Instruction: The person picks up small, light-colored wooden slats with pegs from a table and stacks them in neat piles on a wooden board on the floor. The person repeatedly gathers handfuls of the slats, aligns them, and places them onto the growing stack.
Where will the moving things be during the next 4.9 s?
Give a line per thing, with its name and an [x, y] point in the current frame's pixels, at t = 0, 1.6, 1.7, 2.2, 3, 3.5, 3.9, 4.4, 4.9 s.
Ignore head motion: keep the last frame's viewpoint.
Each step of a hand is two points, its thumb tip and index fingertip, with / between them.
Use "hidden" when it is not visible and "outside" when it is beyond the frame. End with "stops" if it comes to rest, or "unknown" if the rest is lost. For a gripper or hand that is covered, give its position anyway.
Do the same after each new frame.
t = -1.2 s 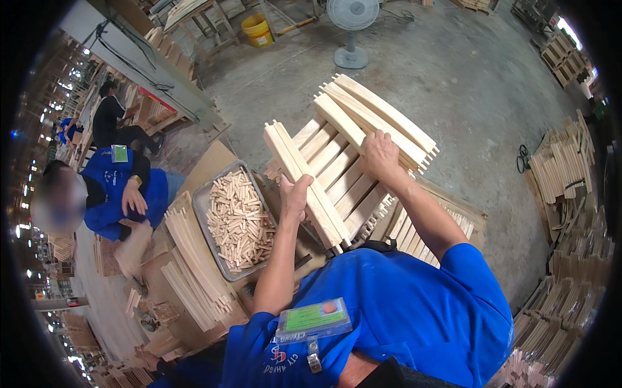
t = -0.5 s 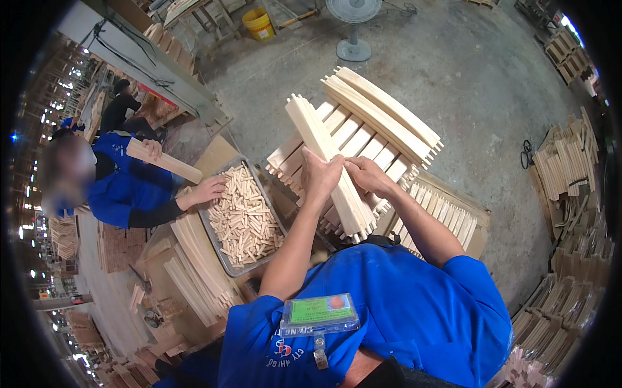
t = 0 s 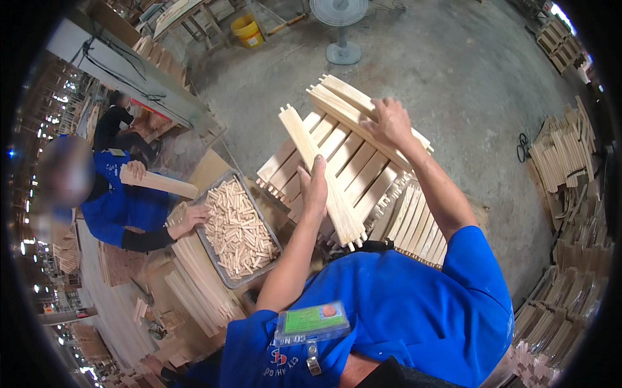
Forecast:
bundle of pegged wooden slats: [324, 177] [331, 174] [326, 179] [337, 170] [335, 167] [332, 169] [327, 173] [359, 189] [403, 271]
handful of pegged wooden slats: [377, 116] [363, 134] [344, 151] [348, 154] [344, 160] hidden hidden hidden hidden
left hand: [319, 156]/[302, 167] [318, 160]/[314, 159] [318, 161]/[314, 160] [318, 155]/[315, 152] [318, 153]/[317, 149] [314, 169]/[327, 169] [303, 167]/[315, 165] [331, 187]/[344, 171] [384, 272]/[394, 254]
right hand: [364, 121]/[372, 102] [365, 144]/[375, 136] [347, 164]/[361, 155] [343, 164]/[351, 143] [349, 154]/[335, 160] [341, 149]/[328, 160] [328, 158]/[314, 159] [365, 198]/[349, 166] [417, 290]/[403, 248]

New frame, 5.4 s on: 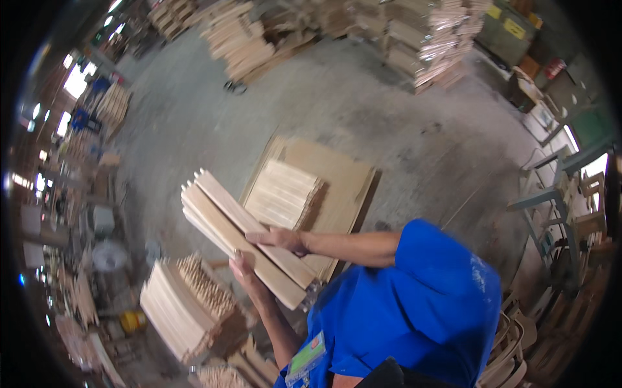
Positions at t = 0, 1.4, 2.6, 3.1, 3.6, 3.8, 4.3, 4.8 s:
bundle of pegged wooden slats: [248, 239] [290, 120] [299, 151] [294, 162] [297, 165] stops
left hand: [236, 255]/[241, 248] [291, 122]/[289, 130] [305, 156]/[304, 162] [300, 167]/[304, 175] [332, 184]/[334, 191] [340, 191]/[344, 198] [380, 207]/[389, 211] [401, 290]/[404, 284]
right hand: [247, 236]/[240, 236] [296, 118]/[293, 131] [307, 153]/[307, 156] [302, 166]/[302, 165] [301, 169]/[304, 168] [304, 166]/[305, 167] [322, 136]/[328, 136] [327, 230]/[330, 227]

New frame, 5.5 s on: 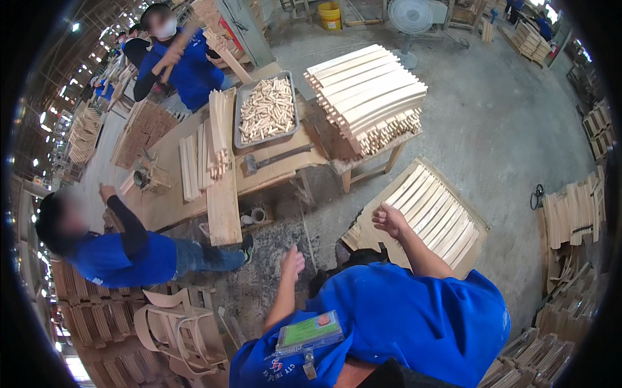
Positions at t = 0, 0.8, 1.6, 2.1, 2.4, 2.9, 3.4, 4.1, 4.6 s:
bundle of pegged wooden slats: [385, 105] [385, 107] [383, 113] [384, 109] [384, 105] [397, 110] [434, 223] [430, 365] [482, 322]
left hand: [296, 238]/[298, 244] [343, 112]/[347, 118] [341, 120]/[349, 126] [349, 114]/[358, 123] [354, 110]/[362, 121] [362, 123]/[371, 131] [394, 231]/[397, 237] [410, 358]/[402, 355] [462, 331]/[456, 333]
right hand: [381, 199]/[376, 206] [362, 120]/[375, 135] [361, 120]/[372, 136] [363, 116]/[364, 127] [367, 114]/[364, 118] [379, 124]/[376, 125] [409, 243]/[404, 233] [407, 369]/[407, 357] [465, 339]/[459, 329]

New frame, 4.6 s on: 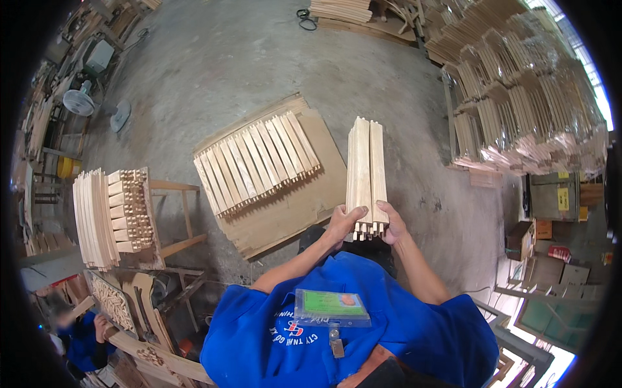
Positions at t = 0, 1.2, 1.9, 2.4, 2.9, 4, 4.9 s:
bundle of pegged wooden slats: [366, 177] [315, 131] [312, 137] stops
left hand: [364, 208]/[366, 211] [328, 155]/[327, 157] [321, 161]/[320, 165] [317, 200]/[309, 213] [334, 261]/[332, 270] [261, 311]/[272, 315] [157, 305]/[176, 300]
right hand: [379, 203]/[364, 202] [331, 150]/[327, 149] [318, 152]/[327, 152] [336, 158]/[343, 156] [348, 155]/[353, 155] [380, 236]/[385, 239] [257, 255]/[262, 256]

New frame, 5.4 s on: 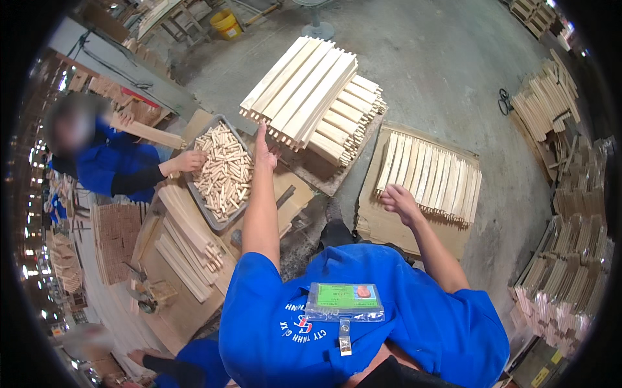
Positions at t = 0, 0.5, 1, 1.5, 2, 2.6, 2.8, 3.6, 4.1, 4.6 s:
wide bundle of pegged wooden slats: [313, 98] [313, 95] [317, 95] [326, 96] [327, 95] [347, 112] [374, 129] [489, 306] [515, 276] [513, 218]
left hand: [264, 121]/[266, 132] [272, 113]/[279, 114] [283, 124]/[293, 122] [293, 120]/[309, 126] [305, 102]/[323, 110] [316, 122]/[332, 127] [341, 137]/[354, 141] [477, 302]/[470, 306] [504, 278]/[498, 283] [505, 226]/[495, 224]
right hand: [387, 186]/[384, 190] [309, 123]/[322, 131] [311, 126]/[323, 128] [325, 127]/[343, 125] [326, 127]/[344, 127] [341, 155]/[357, 141] [364, 175]/[382, 162] [461, 327]/[464, 316] [498, 304]/[496, 293] [511, 245]/[504, 236]

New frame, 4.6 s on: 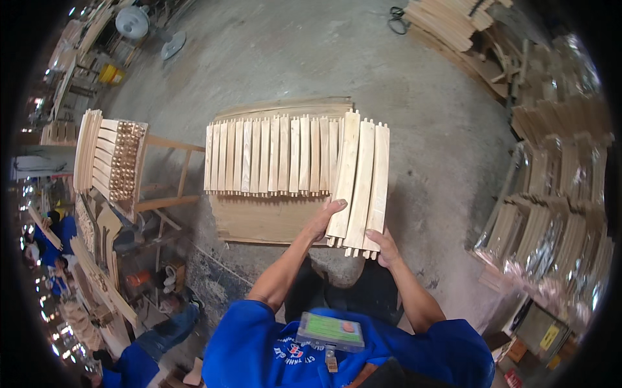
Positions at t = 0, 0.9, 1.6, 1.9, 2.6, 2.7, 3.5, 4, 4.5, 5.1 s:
wide bundle of pegged wooden slats: [360, 184] [340, 155] [328, 159] [326, 159] [328, 161] [329, 160] [340, 161] stops
left hand: [344, 202]/[346, 196] [329, 171]/[327, 168] [315, 177]/[317, 177] [316, 176]/[315, 180] [326, 160]/[317, 162] [328, 159]/[321, 159] [313, 162]/[305, 161] [300, 157]/[291, 152] stops
right hand: [366, 233]/[367, 213] [349, 192]/[350, 179] [335, 185]/[347, 176] [336, 183]/[347, 176] [355, 193]/[341, 195] [353, 192]/[342, 194] stops

